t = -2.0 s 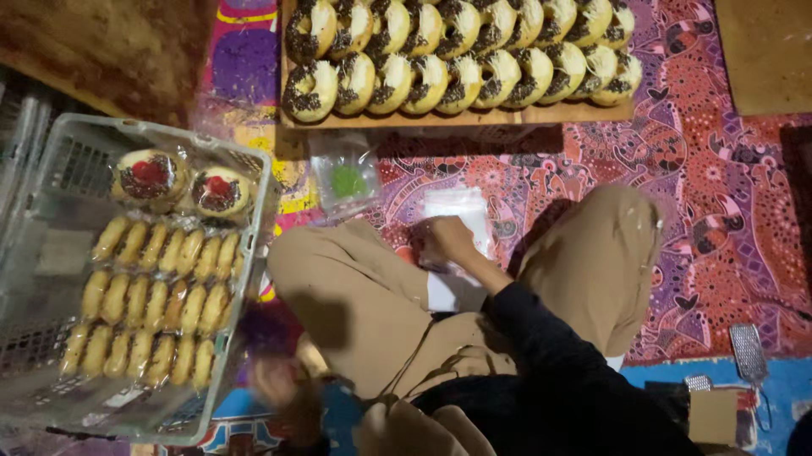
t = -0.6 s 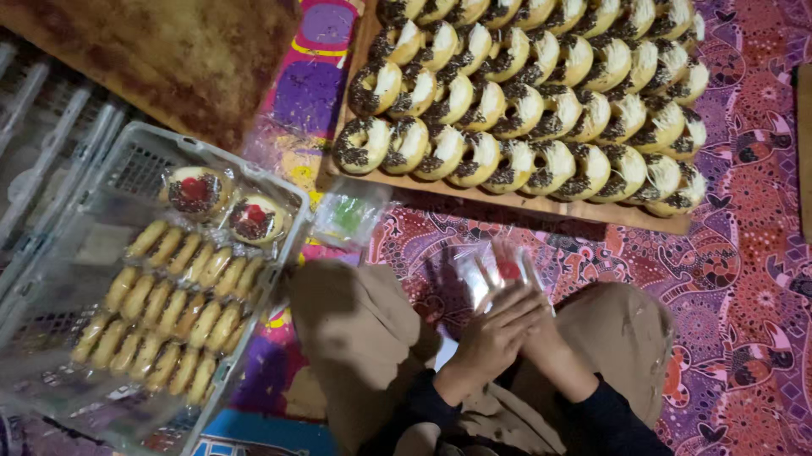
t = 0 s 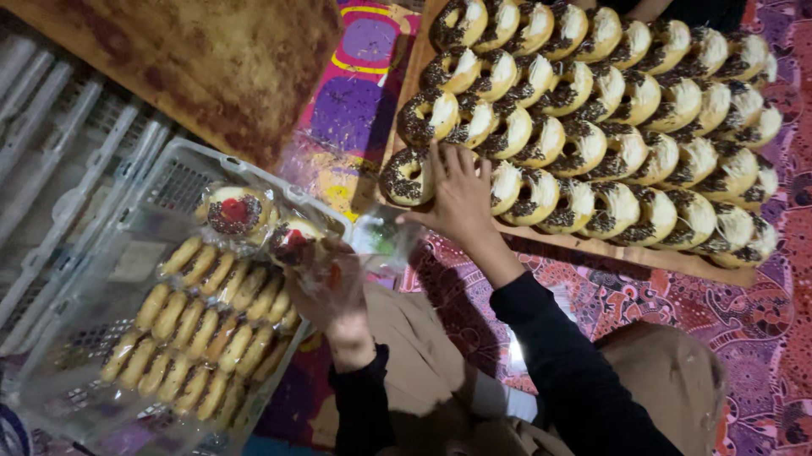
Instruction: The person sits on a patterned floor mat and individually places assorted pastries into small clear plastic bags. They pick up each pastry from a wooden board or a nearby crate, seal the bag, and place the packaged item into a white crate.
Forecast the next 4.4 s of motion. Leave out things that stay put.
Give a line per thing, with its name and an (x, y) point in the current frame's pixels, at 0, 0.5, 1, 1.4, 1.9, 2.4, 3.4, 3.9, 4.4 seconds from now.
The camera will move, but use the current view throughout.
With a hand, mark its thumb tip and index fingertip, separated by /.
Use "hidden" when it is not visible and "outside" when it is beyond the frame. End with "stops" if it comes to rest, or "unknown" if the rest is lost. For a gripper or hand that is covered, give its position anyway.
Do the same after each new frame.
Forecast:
chocolate and cheese donut: (407, 177) (438, 227) (524, 340) (562, 357) (544, 344) outside (569, 373) (526, 398) (417, 334)
clear plastic bag with red logo: (325, 272) (356, 263) (491, 312) (552, 347) (536, 335) outside (568, 372) (526, 398) (416, 337)
left hand: (286, 267)/(305, 251) (312, 267)/(339, 229) (464, 331)/(485, 264) (564, 395)/(578, 303) (513, 337)/(543, 313) (584, 410)/(579, 413) (604, 454)/(551, 399) (501, 349)/(498, 349) (411, 358)/(405, 359)
right hand: (401, 224)/(441, 144) (436, 264)/(456, 188) (512, 369)/(556, 316) (559, 397)/(612, 351) (586, 418)/(584, 412) (599, 412)/(608, 396) (562, 405)/(602, 376) (568, 356)/(535, 352) (440, 341)/(436, 349)

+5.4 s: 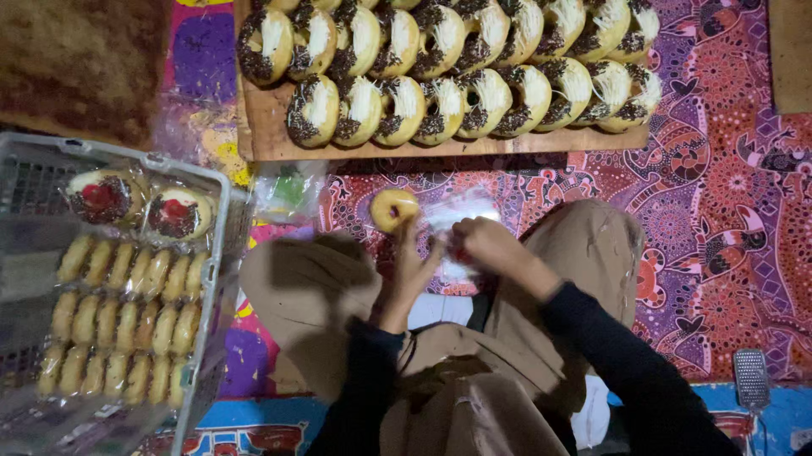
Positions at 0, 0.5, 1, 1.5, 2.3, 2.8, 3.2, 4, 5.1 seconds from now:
chocolate and cheese donut: (312, 111) (312, 111) (300, 104) (337, 227) (421, 272) (458, 269) (506, 367) (384, 250) (331, 280)
clear plastic bag with red logo: (454, 241) (478, 247) (290, 219) (306, 202) (407, 251) (446, 256) (501, 351) (384, 244) (334, 282)
left hand: (439, 237)/(418, 212) (440, 264)/(417, 217) (263, 218)/(275, 211) (284, 213)/(283, 187) (435, 287)/(416, 187) (435, 262)/(464, 243) (485, 317)/(489, 303) (384, 290)/(352, 256) (309, 301)/(304, 303)
right hand: (465, 253)/(465, 241) (448, 251)/(450, 195) (325, 150)/(333, 64) (370, 257)/(386, 196) (435, 290)/(464, 236) (478, 308)/(467, 303) (478, 309)/(477, 286) (572, 259)/(568, 214) (378, 275)/(381, 282)

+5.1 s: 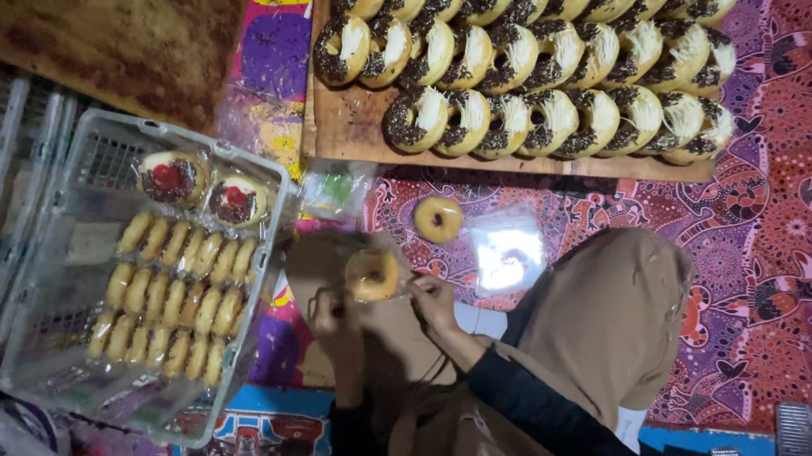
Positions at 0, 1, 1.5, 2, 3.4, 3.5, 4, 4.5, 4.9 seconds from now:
chocolate and cheese donut: (438, 219) (383, 258) (304, 194) (294, 258) hidden hidden hidden hidden hidden
chocolate and cheese donut: (372, 274) (369, 264) (287, 237) (316, 261) (141, 151) (150, 149) (153, 164) (129, 168) (129, 168)
clear plastic bag with red logo: (438, 219) (385, 257) (304, 194) (294, 258) hidden hidden hidden hidden hidden
clear plastic bag with red logo: (373, 276) (369, 264) (287, 237) (312, 263) (142, 151) (150, 149) (153, 164) (127, 168) (127, 168)
clear plastic bag with red logo: hidden (483, 238) (483, 238) (483, 238) (483, 238) (483, 238) (516, 258) (523, 265) (578, 267)
left hand: (349, 293)/(342, 294) (393, 291)/(341, 229) (339, 254)/(292, 207) (363, 280)/(307, 252) (176, 151)/(114, 128) (187, 149)/(122, 124) (155, 167)/(152, 165) (527, 271)/(513, 254) (598, 315)/(583, 255)
right hand: (415, 274)/(417, 281) (386, 248)/(379, 245) (295, 231)/(298, 195) (330, 294)/(318, 285) (347, 191)/(340, 169) (420, 228)/(417, 221) (528, 258)/(529, 248) (540, 288)/(534, 275) (567, 251)/(599, 197)

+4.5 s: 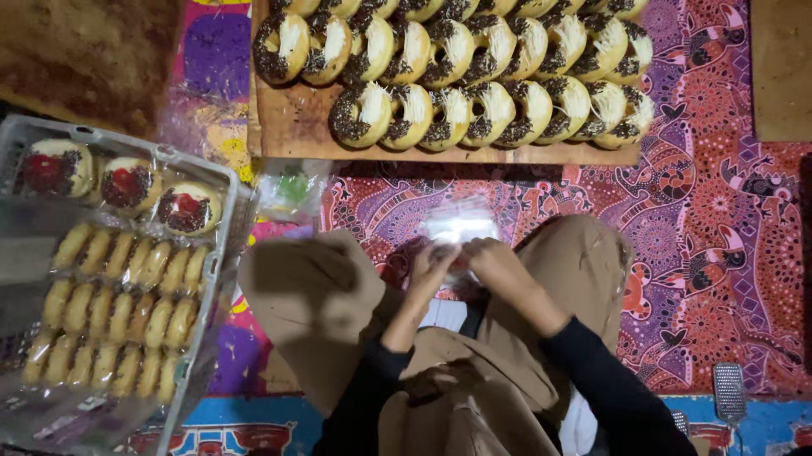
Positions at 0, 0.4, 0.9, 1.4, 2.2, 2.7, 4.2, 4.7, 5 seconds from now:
chocolate and cheese donut: (360, 115) (360, 115) (361, 117) (387, 221) (429, 268) (463, 333) (399, 267) (451, 291) (404, 307)
clear plastic bag with red logo: (457, 247) (488, 239) (298, 195) (309, 192) (425, 273) (468, 347) (402, 270) (452, 295) (404, 303)
left hand: (458, 251)/(447, 237) (505, 279)/(490, 227) (270, 199)/(277, 186) (274, 209)/(283, 169) (386, 244)/(371, 220) (440, 305)/(443, 308) (381, 282)/(391, 278) (387, 277)/(399, 237) (373, 264)/(376, 262)
right hand: (474, 267)/(468, 256) (479, 226)/(502, 175) (360, 146)/(381, 74) (391, 255)/(399, 202) (446, 300)/(435, 287) (459, 308)/(432, 290) (639, 201)/(673, 167) (465, 298)/(477, 268) (441, 261)/(433, 265)

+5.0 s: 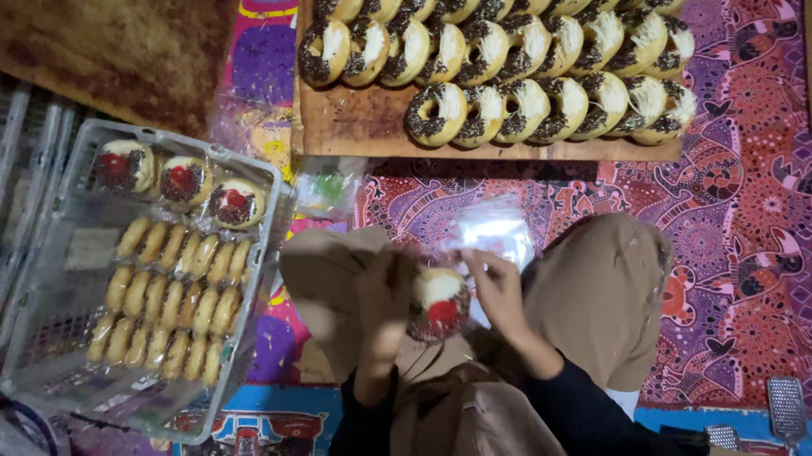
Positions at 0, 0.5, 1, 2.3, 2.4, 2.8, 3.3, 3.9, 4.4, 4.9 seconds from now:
chocolate and cheese donut: (435, 301) (364, 276) (426, 221) stops
chocolate and cheese donut: (436, 114) (436, 114) (436, 114) (436, 114) (436, 119) (434, 204) (447, 243) (445, 267) (485, 338) (448, 303)
clear plastic bag with red logo: (435, 296) (366, 278) (426, 222) stops
clear plastic bag with red logo: (495, 236) (495, 236) (490, 237) (374, 211) (346, 195) (351, 190) (409, 239) (443, 268) (490, 340) (448, 303)
left hand: (406, 259)/(410, 257) (329, 291)/(323, 283) (396, 228)/(390, 229) (353, 199)/(359, 184) (330, 204)/(338, 189) (329, 210)/(344, 183) (384, 242)/(395, 198) (403, 234)/(423, 216) (458, 301)/(445, 314) (410, 296)/(419, 286)
right hand: (473, 261)/(464, 266) (404, 290)/(406, 296) (498, 240)/(495, 218) (429, 206)/(428, 175) (443, 167)/(465, 94) (436, 232)/(459, 174) (457, 280)/(477, 229) (461, 294)/(450, 284) (482, 305)/(470, 289) (616, 210)/(626, 184)

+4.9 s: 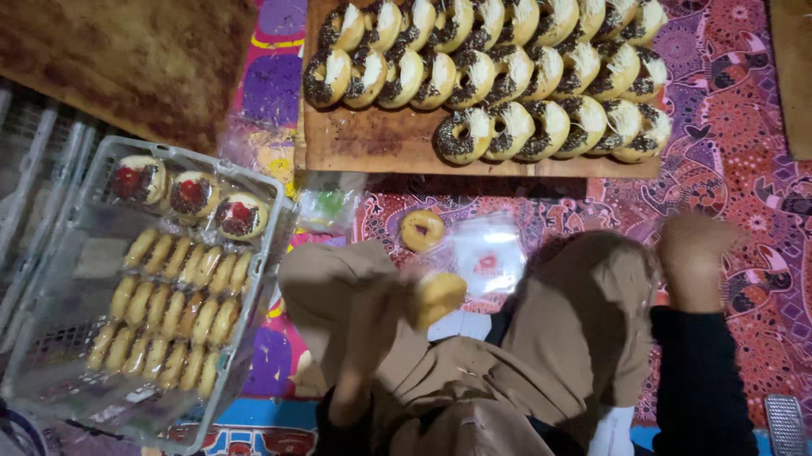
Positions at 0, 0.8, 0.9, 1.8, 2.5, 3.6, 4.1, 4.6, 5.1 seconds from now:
chocolate and cheese donut: (438, 298) (389, 309) (374, 294) (407, 227) stops
chocolate and cheese donut: (463, 136) (463, 136) (463, 136) (463, 136) (463, 136) (459, 139) (428, 233) (422, 236) (490, 348)
clear plastic bag with red logo: (438, 298) (387, 303) (373, 288) (407, 227) stops
clear plastic bag with red logo: (487, 258) (487, 258) (487, 258) (479, 254) (486, 255) (355, 207) (404, 218) (411, 234) (484, 350)
left hand: (403, 293)/(412, 284) (347, 273)/(351, 271) (333, 260)/(335, 261) (394, 227)/(388, 226) (480, 230)/(483, 240) (328, 203)/(343, 200) (372, 226)/(384, 194) (421, 248)/(440, 210) (479, 331)/(481, 321)
right hand: (595, 209)/(602, 183) (417, 257)/(407, 268) (402, 241)/(396, 255) (491, 245)/(489, 234) (511, 278)/(496, 259) (454, 166)/(479, 109) (421, 260)/(455, 221) (451, 277)/(473, 257) (473, 300)/(474, 279)

